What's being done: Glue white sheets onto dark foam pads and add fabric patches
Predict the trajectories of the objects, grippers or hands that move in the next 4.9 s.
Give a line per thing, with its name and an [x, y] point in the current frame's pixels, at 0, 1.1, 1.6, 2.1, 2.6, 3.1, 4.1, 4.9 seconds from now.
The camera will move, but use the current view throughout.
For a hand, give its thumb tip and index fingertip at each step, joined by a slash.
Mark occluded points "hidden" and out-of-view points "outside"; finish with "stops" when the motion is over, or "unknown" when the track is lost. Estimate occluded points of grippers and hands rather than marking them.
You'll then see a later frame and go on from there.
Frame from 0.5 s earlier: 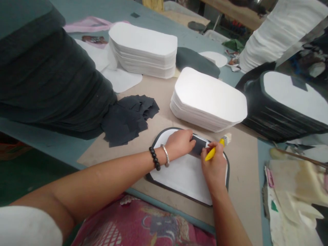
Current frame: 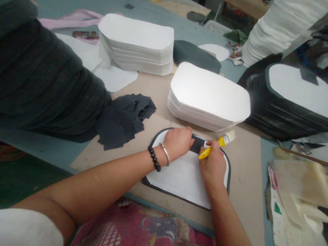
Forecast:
yellow-handled glue brush: [215, 146] [238, 178] [189, 144] hidden hidden hidden [245, 187] [284, 192]
small dark fabric patch: [197, 144] [181, 162] [181, 162] [181, 162] hidden hidden hidden hidden
dark foam pad: [12, 10] [12, 10] hidden [160, 113] [269, 100] [207, 165] [186, 170] [186, 173]
left hand: [192, 139]/[187, 135] outside unknown
right hand: [204, 149]/[207, 145] [219, 176]/[218, 171] [153, 145]/[174, 139] [151, 73]/[180, 62] unknown

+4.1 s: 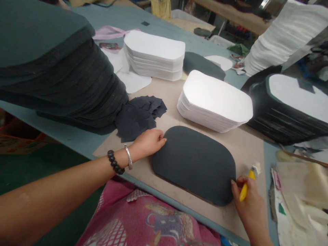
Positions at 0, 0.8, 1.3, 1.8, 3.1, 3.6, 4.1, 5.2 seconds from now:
yellow-handled glue brush: [249, 183] [284, 184] [235, 72] [210, 59] [276, 93] [225, 87] [281, 118] [314, 133]
white rounded sheet: [218, 95] [218, 95] [218, 95] [218, 95] [218, 95] [218, 95] [218, 95] [225, 96]
left hand: [166, 140]/[160, 144] [174, 126]/[175, 123] [218, 127]/[222, 115] [218, 125]/[219, 116] [225, 127]/[219, 121] [231, 68]/[219, 95] [220, 106]/[216, 109] [219, 117]/[219, 108]
right hand: [233, 182]/[238, 184] [272, 181]/[270, 166] [228, 59]/[228, 73] [207, 48]/[207, 57] [266, 94]/[266, 96] [213, 88]/[212, 90] [277, 121]/[273, 119] [295, 127]/[292, 119]

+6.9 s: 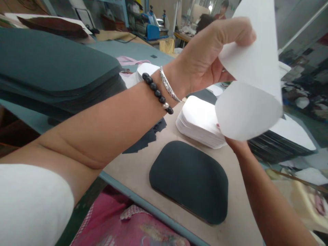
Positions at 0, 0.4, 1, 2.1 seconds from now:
yellow-handled glue brush: hidden [287, 172] [248, 204] [241, 198]
white rounded sheet: [254, 75] [267, 105] [192, 182] [191, 178]
left hand: [251, 40]/[265, 34] [236, 98]/[250, 96] [171, 158]/[161, 159] [169, 150]/[163, 155]
right hand: [220, 123]/[220, 119] [266, 161]/[274, 157] [224, 201]/[238, 202] [223, 194]/[234, 198]

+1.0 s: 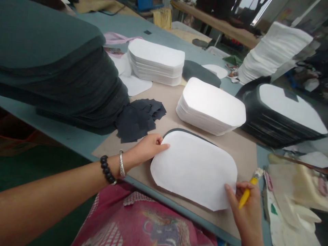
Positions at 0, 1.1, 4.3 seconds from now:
yellow-handled glue brush: [250, 188] [242, 182] [235, 166]
white rounded sheet: [194, 169] [193, 167] [212, 169]
left hand: [171, 146]/[161, 148] [169, 138]/[163, 143] [210, 128]/[217, 133]
right hand: [226, 186]/[239, 186] [224, 178]/[234, 182] [205, 165]/[231, 163]

